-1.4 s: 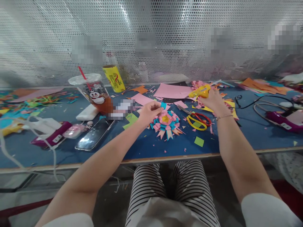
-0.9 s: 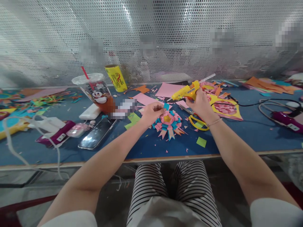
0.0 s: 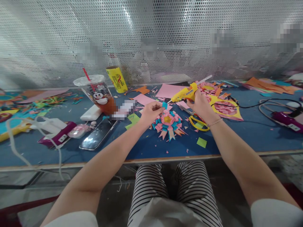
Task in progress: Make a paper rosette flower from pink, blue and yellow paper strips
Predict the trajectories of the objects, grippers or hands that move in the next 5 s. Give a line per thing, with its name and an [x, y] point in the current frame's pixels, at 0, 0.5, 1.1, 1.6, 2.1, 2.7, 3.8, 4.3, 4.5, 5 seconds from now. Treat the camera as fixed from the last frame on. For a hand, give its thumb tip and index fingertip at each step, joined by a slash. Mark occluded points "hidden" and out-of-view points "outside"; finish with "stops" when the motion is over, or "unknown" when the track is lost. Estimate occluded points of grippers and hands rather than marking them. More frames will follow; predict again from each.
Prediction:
pink and blue paper rosette: [167, 121] [167, 121] [167, 121] [167, 121] [167, 121] [169, 119] [169, 109] [169, 109] [170, 109] [165, 104]
yellow hot glue gun: [186, 93] [218, 86] [226, 92] [235, 100] [235, 100] [235, 100] hidden hidden hidden hidden
small blue paper loop: [165, 105] [162, 100] [164, 102] [170, 101] [179, 96] [177, 100] hidden hidden hidden [188, 92]
left hand: [167, 109]/[163, 110] [163, 104]/[161, 104] [164, 106]/[163, 106] [167, 110]/[171, 106] [166, 111]/[162, 107] [165, 120]/[165, 105] [162, 108]/[161, 104] [162, 106]/[161, 106] [163, 107]/[161, 105] [161, 107]/[155, 103]
right hand: [188, 101]/[190, 94] [212, 93]/[216, 92] [225, 88]/[226, 85] [172, 104]/[172, 103] [179, 98]/[181, 98] [178, 101]/[180, 101] [179, 100]/[181, 101] [179, 101]/[181, 101] [179, 100]/[181, 101] [187, 93]/[190, 94]

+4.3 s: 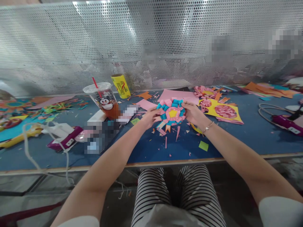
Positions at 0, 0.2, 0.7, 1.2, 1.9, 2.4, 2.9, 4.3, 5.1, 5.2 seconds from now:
pink and blue paper rosette: [172, 113] [172, 113] [167, 109] [166, 106] [169, 109] [170, 111] [172, 113] [168, 107] stops
small blue paper loop: hidden hidden [189, 97] [179, 103] hidden hidden hidden hidden hidden hidden
left hand: [164, 110]/[163, 110] [165, 112]/[164, 109] [164, 112]/[158, 108] [160, 110]/[155, 107] [163, 112]/[158, 109] [165, 114]/[161, 109] [167, 116]/[164, 110] [162, 110]/[156, 110] stops
right hand: [181, 105]/[182, 105] [181, 105]/[183, 105] [188, 98]/[191, 99] [180, 105]/[181, 101] [180, 106]/[179, 100] [182, 105]/[181, 101] [184, 103]/[184, 100] [181, 103]/[181, 102] [186, 100]/[182, 100] [186, 99]/[182, 100]

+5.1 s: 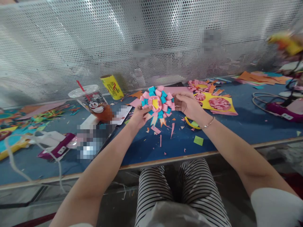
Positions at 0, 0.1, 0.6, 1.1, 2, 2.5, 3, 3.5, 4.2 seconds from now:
right hand: [176, 96]/[173, 97] [176, 95]/[172, 97] [173, 101]/[171, 98] [168, 106]/[171, 104] [169, 106]/[171, 103] [170, 106]/[170, 98] [170, 104]/[169, 98] [173, 101]/[170, 100] [176, 96]/[174, 99]

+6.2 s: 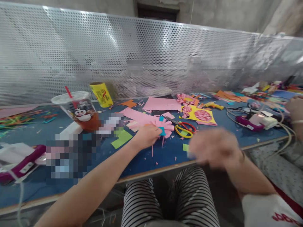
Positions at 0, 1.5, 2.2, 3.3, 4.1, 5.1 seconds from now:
yellow hot glue gun: [213, 105] hidden [176, 122] [176, 123] [179, 117] [183, 110]
left hand: [157, 136]/[159, 135] [157, 129]/[159, 130] [157, 129]/[159, 129] [156, 129]/[158, 129] [158, 133]/[161, 132] [161, 137]/[165, 136]

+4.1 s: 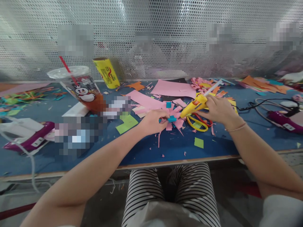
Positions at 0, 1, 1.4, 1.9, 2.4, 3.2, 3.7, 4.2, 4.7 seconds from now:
pink and blue paper rosette: [169, 116] [169, 116] [169, 116] [169, 116] [171, 115] [171, 114] [165, 99] [164, 104] [158, 97]
yellow hot glue gun: [195, 105] [201, 96] [202, 94] [204, 93] [213, 90] [224, 88] [231, 90] [237, 93] [247, 99]
left hand: [166, 121]/[170, 121] [169, 127]/[174, 126] [167, 127]/[173, 127] [165, 125]/[171, 125] [168, 135]/[177, 116] [172, 131]/[174, 112] [164, 108]/[164, 106] [161, 104]/[159, 109] [157, 98]/[152, 110]
right hand: [197, 110]/[202, 102] [198, 105]/[207, 90] [198, 105]/[207, 90] [200, 102]/[209, 90] unknown

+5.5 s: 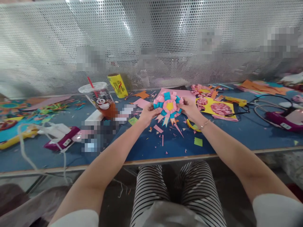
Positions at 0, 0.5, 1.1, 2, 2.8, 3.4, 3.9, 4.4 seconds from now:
pink and blue paper rosette: [169, 107] [168, 109] [168, 109] [168, 106] [168, 106] [167, 108] [165, 111] hidden
left hand: [162, 109]/[159, 106] [162, 111]/[159, 109] [162, 111]/[159, 108] [153, 102]/[157, 105] [153, 104]/[151, 107] [148, 102]/[148, 105] [151, 104]/[151, 106] [152, 105]/[150, 105]

